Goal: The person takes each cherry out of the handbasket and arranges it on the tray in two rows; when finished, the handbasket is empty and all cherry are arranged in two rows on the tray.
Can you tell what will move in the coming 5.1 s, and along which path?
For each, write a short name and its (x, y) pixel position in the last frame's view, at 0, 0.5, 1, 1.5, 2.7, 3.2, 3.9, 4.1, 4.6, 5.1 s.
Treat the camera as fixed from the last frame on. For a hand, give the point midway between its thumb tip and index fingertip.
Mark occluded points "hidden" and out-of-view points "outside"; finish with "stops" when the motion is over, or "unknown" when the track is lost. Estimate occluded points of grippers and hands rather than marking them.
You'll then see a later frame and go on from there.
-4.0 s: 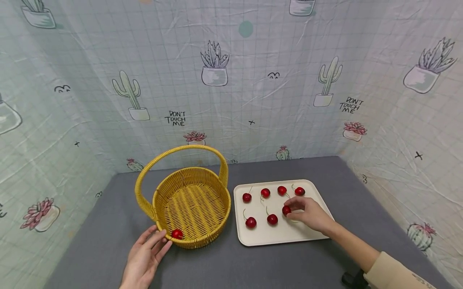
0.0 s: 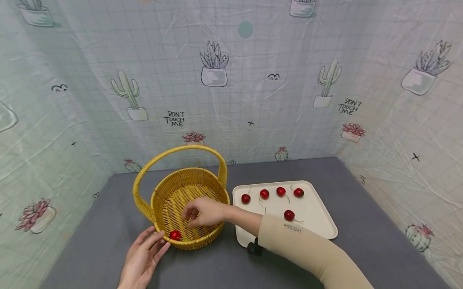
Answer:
bright red cherry: (175, 235) (175, 235) (175, 235) (176, 234) (205, 212) (224, 204) (252, 199) (262, 199) (284, 198) (302, 203)
right hand: (184, 224) (177, 231) (175, 236) (173, 236) (201, 215) (220, 205) (248, 200) (258, 199) (282, 198) (298, 204)

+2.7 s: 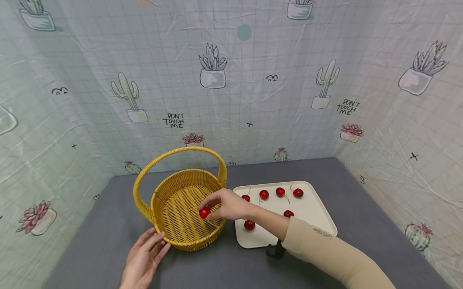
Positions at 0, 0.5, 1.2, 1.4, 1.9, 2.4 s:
bright red cherry: (205, 213) (223, 204) (252, 199) (261, 199) (284, 198) (302, 203)
right hand: (201, 216) (220, 206) (248, 201) (258, 200) (281, 198) (298, 204)

